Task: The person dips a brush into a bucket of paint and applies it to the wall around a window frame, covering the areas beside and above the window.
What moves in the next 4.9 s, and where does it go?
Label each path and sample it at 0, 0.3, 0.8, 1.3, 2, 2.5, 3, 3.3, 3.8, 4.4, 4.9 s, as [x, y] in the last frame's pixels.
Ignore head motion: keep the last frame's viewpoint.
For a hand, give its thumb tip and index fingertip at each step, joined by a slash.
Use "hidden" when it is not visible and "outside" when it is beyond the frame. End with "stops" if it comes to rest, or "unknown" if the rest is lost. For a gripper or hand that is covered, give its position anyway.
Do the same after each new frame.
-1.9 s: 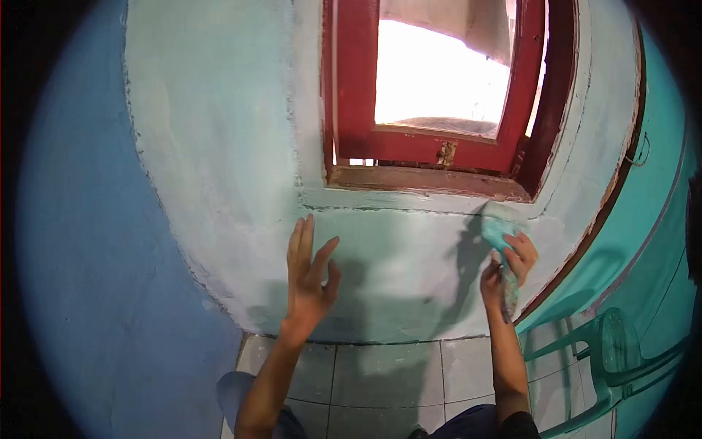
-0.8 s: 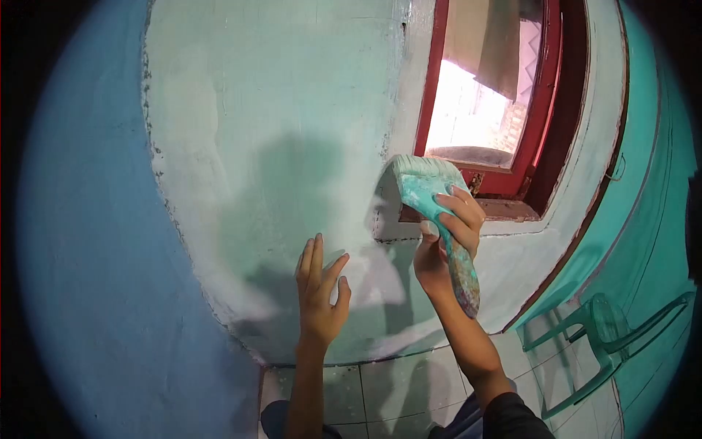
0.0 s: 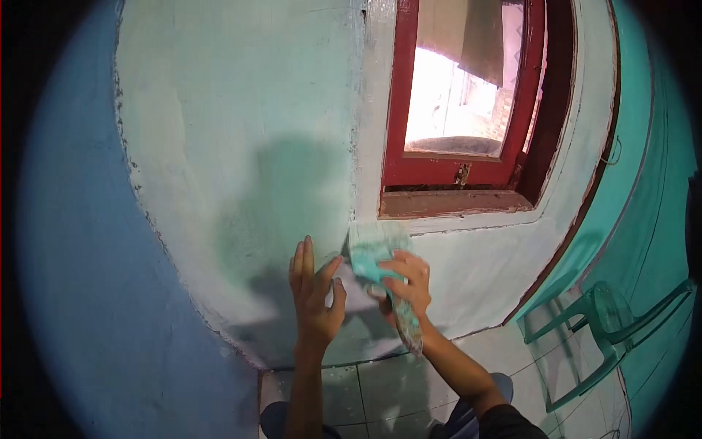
wide teal paintbrush: [385, 272] [459, 255] [483, 252] [522, 248] [481, 257] [463, 259] [538, 250] [496, 258] [559, 242] [533, 240] [526, 244]
left hand: [334, 280]/[339, 258] [351, 284]/[359, 261] [368, 283]/[377, 261] [389, 286]/[391, 254] [384, 294]/[387, 262] [390, 292]/[392, 259] [416, 295]/[416, 265] [441, 293]/[444, 263] [486, 266]/[495, 242] [472, 270]/[481, 248] [468, 277]/[474, 255]
right hand: [370, 283]/[384, 282] [449, 259]/[466, 254] [472, 258]/[485, 255] [521, 248]/[529, 246] [476, 259]/[491, 254] [454, 261]/[467, 256] [536, 246]/[544, 246] [485, 265]/[500, 258] [558, 236]/[563, 238] [526, 236]/[539, 236] [514, 243]/[529, 243]

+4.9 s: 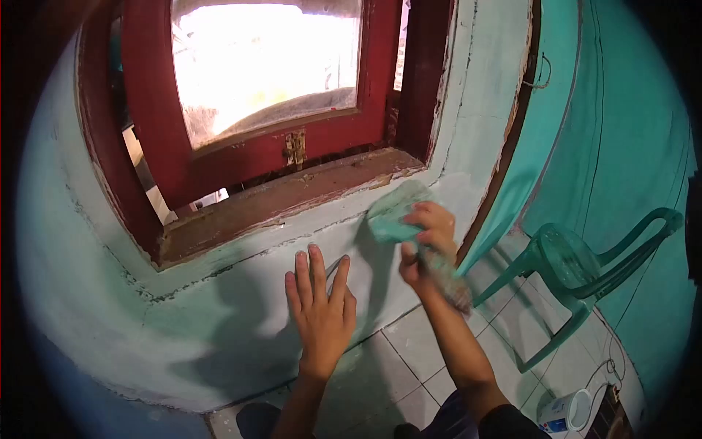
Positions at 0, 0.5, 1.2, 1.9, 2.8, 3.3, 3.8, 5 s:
wide teal paintbrush: [412, 235] [474, 205] [441, 218] [382, 261] [195, 336] [149, 352] [236, 320] [189, 358]
left hand: [343, 290]/[343, 259] [346, 290]/[345, 264] [347, 291]/[347, 266] [350, 289]/[349, 266] [173, 358]/[132, 324] [160, 363]/[133, 332] [166, 361]/[137, 328] [158, 355]/[132, 319]
right hand: [389, 239]/[418, 231] [467, 198]/[489, 199] [432, 213]/[457, 207] [358, 267]/[388, 259] [179, 329]/[193, 341] [143, 349]/[157, 358] [230, 318]/[250, 321] [185, 365]/[185, 367]

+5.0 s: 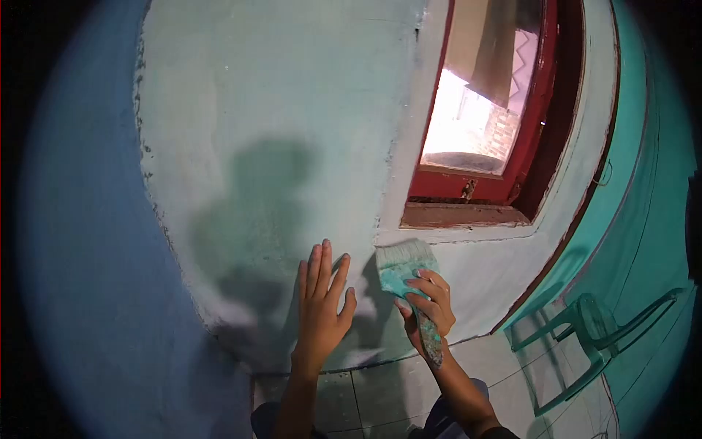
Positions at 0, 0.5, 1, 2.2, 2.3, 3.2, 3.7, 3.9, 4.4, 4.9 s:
wide teal paintbrush: [411, 288] [489, 264] [421, 280] [475, 265] [481, 267] [403, 273] [417, 276] [475, 271] [462, 270] [492, 268]
left hand: [348, 289]/[347, 253] [372, 293]/[375, 260] [376, 290]/[372, 255] [359, 287]/[361, 252] [361, 286]/[360, 251] [356, 287]/[353, 250] [371, 290]/[371, 254] [394, 295]/[397, 261] [401, 297]/[404, 261] [372, 291]/[366, 253]
right hand: [394, 295]/[408, 292] [482, 261]/[491, 263] [411, 280]/[429, 279] [472, 265]/[479, 266] [479, 266]/[485, 269] [393, 276]/[406, 276] [403, 279]/[417, 279] [470, 268]/[478, 270] [447, 274]/[458, 271] [486, 267]/[495, 268]

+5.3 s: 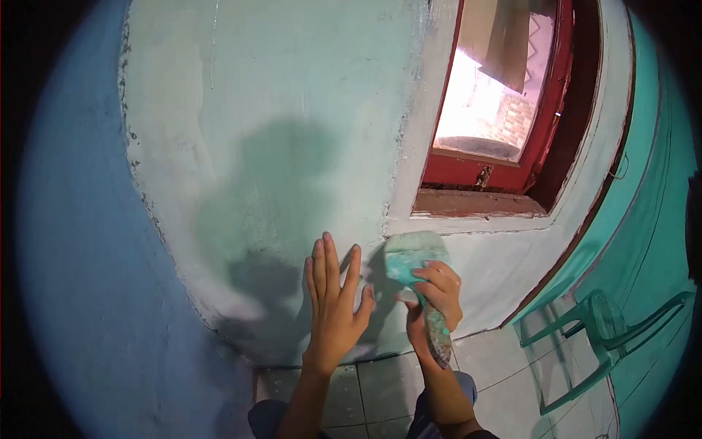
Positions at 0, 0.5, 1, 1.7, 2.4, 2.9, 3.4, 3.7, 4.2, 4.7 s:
wide teal paintbrush: [420, 282] [464, 183] [453, 279] [610, 384] hidden hidden outside outside outside outside
right hand: [400, 285]/[419, 282] [442, 185]/[463, 181] [433, 284]/[453, 278] [607, 379]/[614, 380] unknown

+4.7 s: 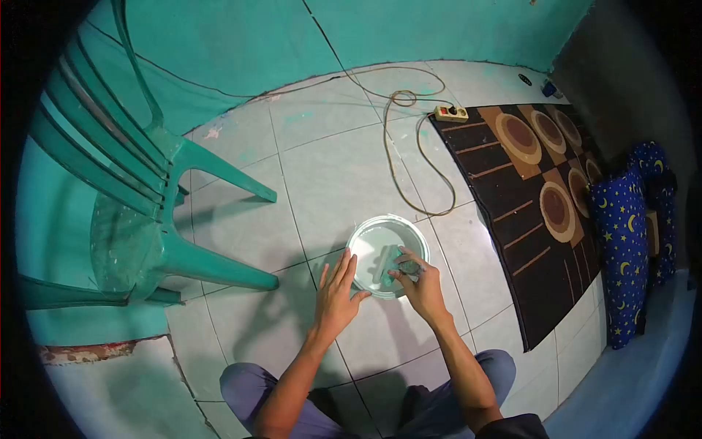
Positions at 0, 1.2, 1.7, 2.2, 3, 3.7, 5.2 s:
wide teal paintbrush: [398, 266] [414, 285] [416, 289] [414, 293] [409, 291] [402, 286] [407, 293]
left hand: [367, 291]/[353, 253] [368, 292]/[362, 260] [367, 299]/[365, 267] [362, 301]/[355, 275] [357, 300]/[355, 275] [352, 300]/[352, 275] [350, 303]/[351, 274]
right hand: [393, 274]/[397, 249] [406, 299]/[409, 287] [407, 304]/[411, 294] [408, 306]/[408, 296] [403, 309]/[403, 297] [402, 304]/[400, 291] [408, 305]/[411, 294]

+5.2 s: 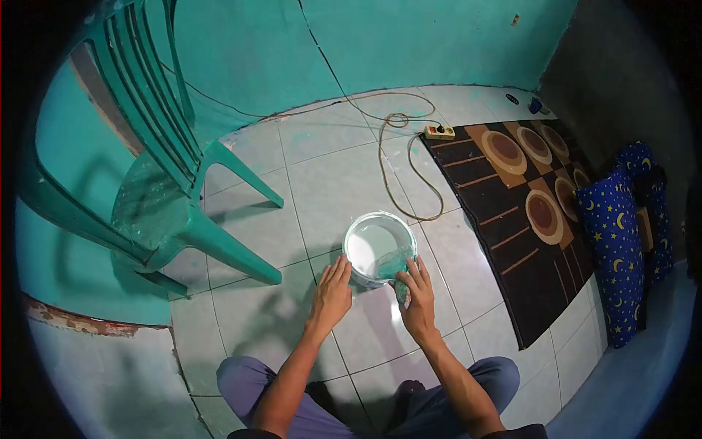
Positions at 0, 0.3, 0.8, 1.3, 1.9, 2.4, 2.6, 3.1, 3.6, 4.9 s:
left hand: [346, 287]/[348, 260] [358, 282]/[347, 258] stops

